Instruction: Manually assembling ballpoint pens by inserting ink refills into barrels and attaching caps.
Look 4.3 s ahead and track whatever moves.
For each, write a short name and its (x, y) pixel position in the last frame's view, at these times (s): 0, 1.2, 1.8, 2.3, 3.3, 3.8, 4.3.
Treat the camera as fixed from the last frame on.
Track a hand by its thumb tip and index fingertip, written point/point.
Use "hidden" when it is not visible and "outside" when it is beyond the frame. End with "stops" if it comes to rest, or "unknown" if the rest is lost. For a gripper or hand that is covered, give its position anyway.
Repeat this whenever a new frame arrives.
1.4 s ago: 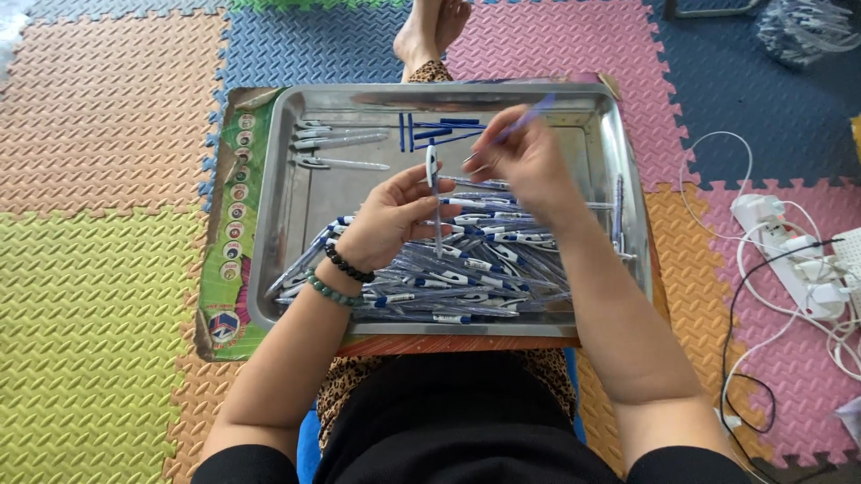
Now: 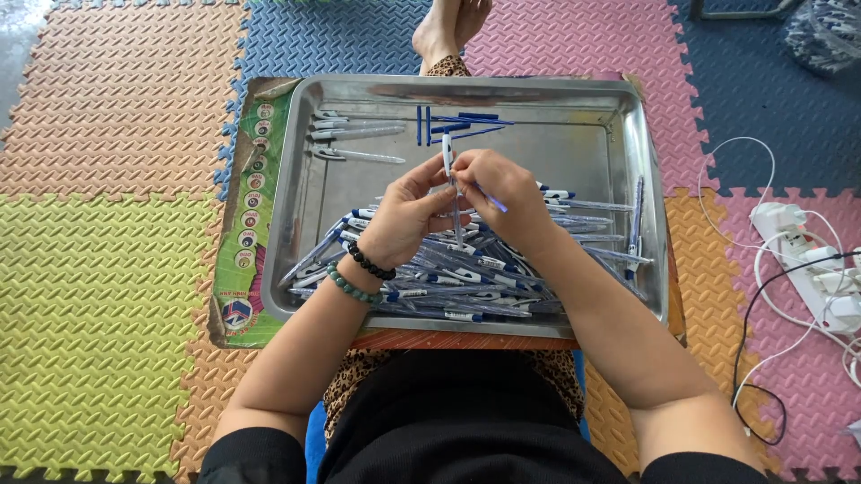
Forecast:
clear pen with white clip: (452, 188) (458, 226) (442, 200) (377, 155) (357, 134) stops
clear pen with white clip: hidden hidden hidden (486, 178) (486, 178) (480, 162) (453, 168)
thin blue ink refill: (484, 196) (564, 124) (522, 147) (587, 120) (538, 140) (576, 80) (511, 139)
thin blue ink refill: hidden (478, 163) (482, 152) (554, 111) hidden hidden hidden
left hand: (453, 188)/(455, 151) (455, 219)/(467, 174) (440, 182)/(461, 169) (368, 143)/(362, 137) (447, 170)/(453, 169) (471, 170)/(476, 164) (459, 175)/(451, 128)
right hand: (455, 183)/(457, 181) (539, 94)/(530, 115) (487, 138)/(478, 151) (557, 98)/(551, 106) (541, 122)/(525, 102) (533, 103)/(546, 111) (467, 151)/(475, 147)

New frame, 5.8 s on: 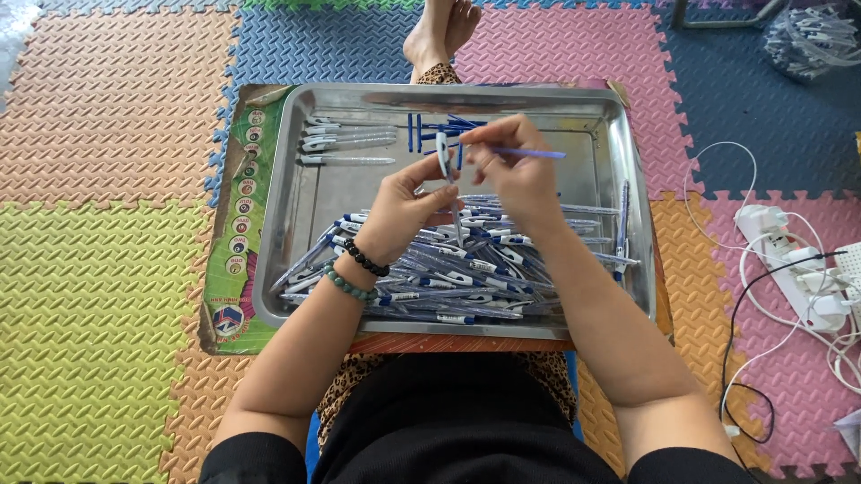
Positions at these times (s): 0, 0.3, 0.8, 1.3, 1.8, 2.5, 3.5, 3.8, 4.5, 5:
clear pen with white clip: (451, 188) (466, 212) (463, 215) (462, 216) (460, 218) (458, 217) (455, 226) (452, 228) (447, 216) (403, 195)
thin blue ink refill: (519, 152) (528, 145) (529, 146) (528, 145) (527, 147) (526, 145) (541, 134) (549, 118) (472, 138) (482, 140)
thin blue ink refill: hidden hidden hidden hidden hidden hidden (481, 155) (483, 144) (468, 143) (486, 163)
left hand: (456, 188)/(449, 149) (469, 212)/(474, 176) (464, 218)/(469, 182) (461, 217)/(470, 182) (463, 218)/(470, 186) (458, 216)/(464, 182) (453, 224)/(464, 194) (451, 224)/(461, 172) (445, 204)/(457, 159) (402, 165)/(411, 151)
right hand: (474, 145)/(479, 138) (474, 141)/(475, 156) (481, 145)/(473, 155) (485, 136)/(473, 142) (478, 148)/(469, 158) (476, 147)/(471, 155) (492, 125)/(487, 107) (503, 107)/(499, 105) (460, 147)/(456, 164) (479, 147)/(472, 160)

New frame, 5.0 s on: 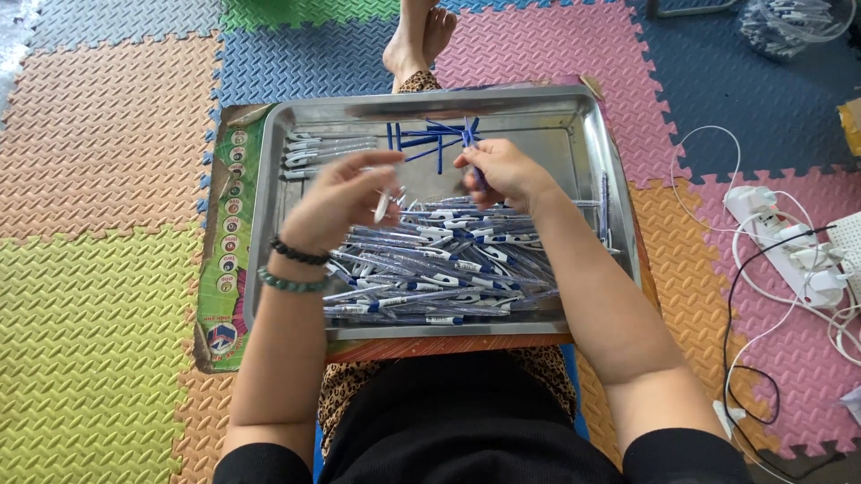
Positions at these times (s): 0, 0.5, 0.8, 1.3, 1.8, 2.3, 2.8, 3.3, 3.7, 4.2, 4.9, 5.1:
clear pen with white clip: (385, 199) (342, 172) stops
clear pen with white clip: hidden hidden hidden hidden (460, 157) (427, 184) (431, 186) (430, 184) (432, 186) (431, 187) (444, 207) (449, 219)
thin blue ink refill: (468, 141) (607, 82) (609, 81) (623, 74) (511, 145) (504, 95) (469, 144) (480, 154) (477, 158) (464, 190) (516, 136) (537, 127)
thin blue ink refill: (474, 164) (602, 90) (601, 92) (614, 86) hidden hidden hidden hidden hidden hidden hidden hidden
left hand: (388, 170)/(397, 156) (336, 168)/(312, 171) (387, 178)/(388, 166) (474, 200)/(483, 197) (449, 175)/(460, 154) (428, 184)/(431, 159) (431, 182)/(441, 157) (426, 181)/(438, 155) (427, 183)/(438, 155) (430, 182)/(436, 155) (442, 201)/(459, 176) (447, 213)/(466, 191)
right hand: (465, 149)/(459, 161) (598, 94)/(583, 109) (598, 91)/(585, 103) (615, 75)/(601, 85) (511, 150)/(513, 176) (492, 105)/(481, 104) (446, 156)/(446, 149) (436, 163)/(455, 158) (436, 167)/(455, 162) (442, 179)/(441, 181) (466, 130)/(467, 143) (496, 104)/(484, 112)

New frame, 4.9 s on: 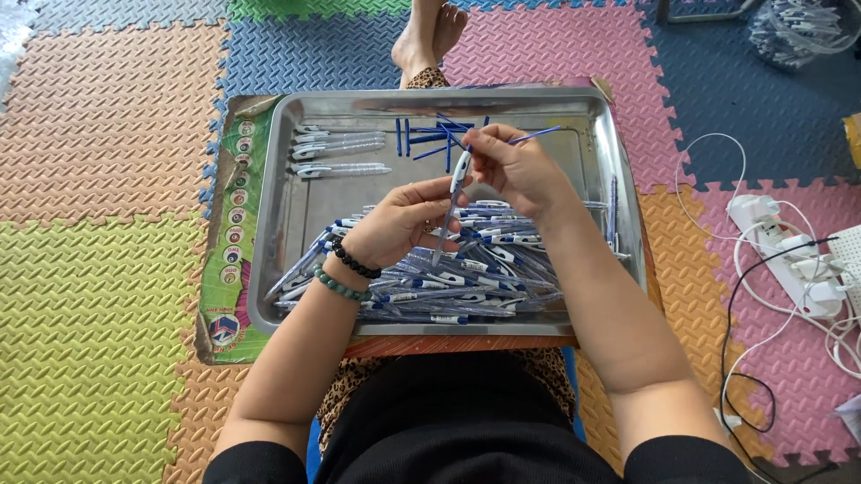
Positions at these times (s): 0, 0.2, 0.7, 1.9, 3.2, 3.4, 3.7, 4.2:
clear pen with white clip: (451, 207) (455, 220) (443, 226) (428, 197) (352, 184) (336, 189) stops
thin blue ink refill: (525, 137) (545, 129) (550, 127) (469, 148) (560, 144) (573, 143) (573, 143) (570, 132)
thin blue ink refill: hidden (485, 151) (481, 151) (470, 173) (452, 177) stops
left hand: (446, 201)/(464, 176) (451, 213)/(470, 192) (436, 214)/(453, 180) (427, 184)/(438, 179) (368, 180)/(362, 179) (391, 194)/(393, 189) (417, 204)/(416, 200) (410, 214)/(411, 211)
right hand: (473, 131)/(473, 143) (504, 105)/(491, 113) (518, 105)/(509, 117) (466, 149)/(467, 166) (511, 157)/(516, 147) (502, 167)/(476, 156) (507, 152)/(497, 143) (583, 139)/(585, 134)

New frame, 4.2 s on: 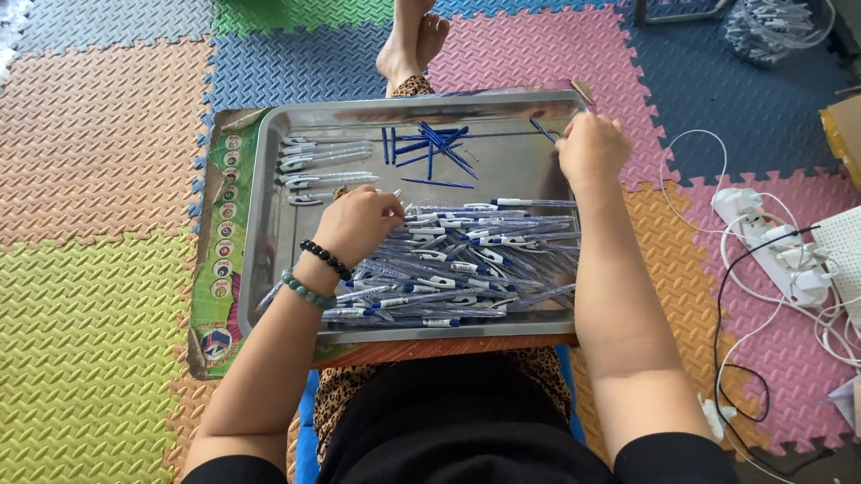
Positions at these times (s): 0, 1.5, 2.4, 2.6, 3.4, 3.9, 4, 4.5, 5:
clear pen with white clip: (387, 208) (367, 177) (375, 170) (376, 169) (406, 181) (420, 207) (422, 206) (422, 204) (433, 226)
thin blue ink refill: (552, 137) hidden hidden (560, 92) (477, 162) (478, 185) (478, 187) (472, 192) (469, 139)
left hand: (397, 223)/(398, 220) (361, 182)/(375, 157) (380, 180)/(382, 173) (381, 173)/(390, 170) (394, 167)/(393, 155) (415, 196)/(422, 168) (416, 198)/(423, 168) (419, 203)/(418, 168) (430, 214)/(439, 184)
right hand: (564, 143)/(567, 139) (478, 154)/(483, 154) (519, 121)/(525, 117) (550, 102)/(558, 115) (436, 180)/(446, 176) (429, 195)/(439, 187) (427, 195)/(439, 189) (420, 195)/(435, 193) (437, 155)/(449, 171)

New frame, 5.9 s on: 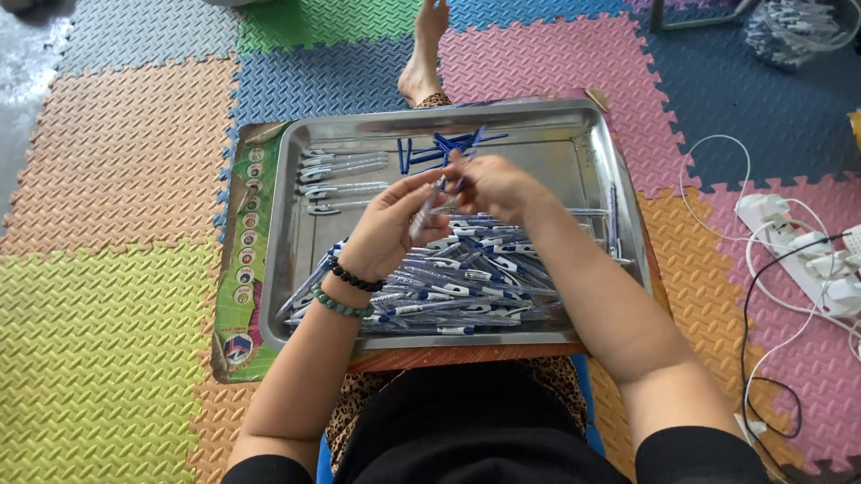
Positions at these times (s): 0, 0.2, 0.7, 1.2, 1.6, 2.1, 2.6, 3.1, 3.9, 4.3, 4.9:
clear pen with white clip: (426, 211) (433, 199) (435, 190) (436, 203) (365, 202) (355, 203) (361, 190) (351, 192) stops
clear pen with white clip: hidden hidden hidden hidden (390, 224) (390, 224) (390, 224) (390, 224) (389, 216) (436, 170) (407, 176)
thin blue ink refill: (471, 148) hidden hidden hidden (472, 149) (537, 126) (613, 99) (629, 97) (505, 96) (484, 120) hidden
thin blue ink refill: hidden hidden hidden (445, 171) (448, 170) (438, 177) (583, 91) (613, 100) hidden hidden hidden
left hand: (426, 190)/(435, 171) (423, 184)/(435, 171) (411, 175)/(426, 169) (412, 190)/(423, 185) (336, 195)/(337, 195) (326, 208)/(318, 201) (344, 202)/(345, 187) (375, 217)/(375, 201) (384, 222)/(386, 214) (429, 185)/(440, 164) (379, 164)/(382, 157)
right hand: (453, 147)/(447, 175) (442, 159)/(441, 183) (442, 161)/(434, 177) (452, 160)/(446, 176) (453, 183)/(461, 190) (445, 197)/(450, 199) (571, 113)/(574, 110) (602, 107)/(608, 110) (492, 128)/(494, 123) (456, 158)/(468, 152) (446, 196)/(461, 191)

